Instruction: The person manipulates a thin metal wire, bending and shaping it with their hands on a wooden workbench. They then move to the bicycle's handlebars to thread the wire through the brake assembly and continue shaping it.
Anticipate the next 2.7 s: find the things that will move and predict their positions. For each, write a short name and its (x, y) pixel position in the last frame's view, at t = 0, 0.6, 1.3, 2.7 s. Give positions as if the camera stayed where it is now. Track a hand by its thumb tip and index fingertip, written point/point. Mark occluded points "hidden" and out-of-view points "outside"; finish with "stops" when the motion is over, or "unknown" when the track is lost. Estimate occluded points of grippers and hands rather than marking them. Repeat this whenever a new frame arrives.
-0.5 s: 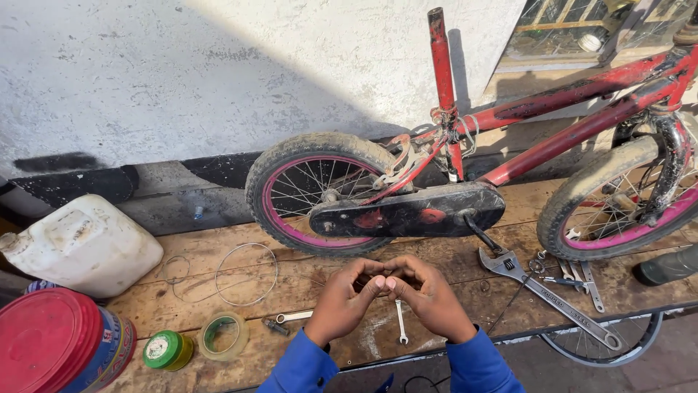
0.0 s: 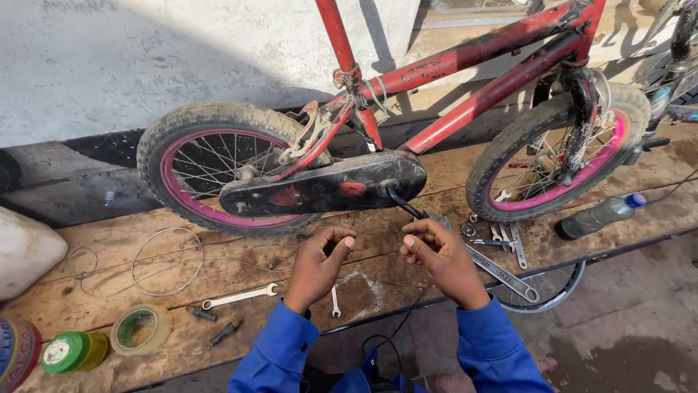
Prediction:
thin metal wire: (365, 255) (335, 278) (360, 269) hidden
small black-handled metal tool: (492, 242) (492, 242) (500, 237) outside
left hand: (346, 241)/(353, 238) (326, 275)/(326, 270) (494, 248)/(491, 234) outside
right hand: (408, 240)/(400, 231) (352, 272)/(350, 265) (511, 246)/(512, 236) outside

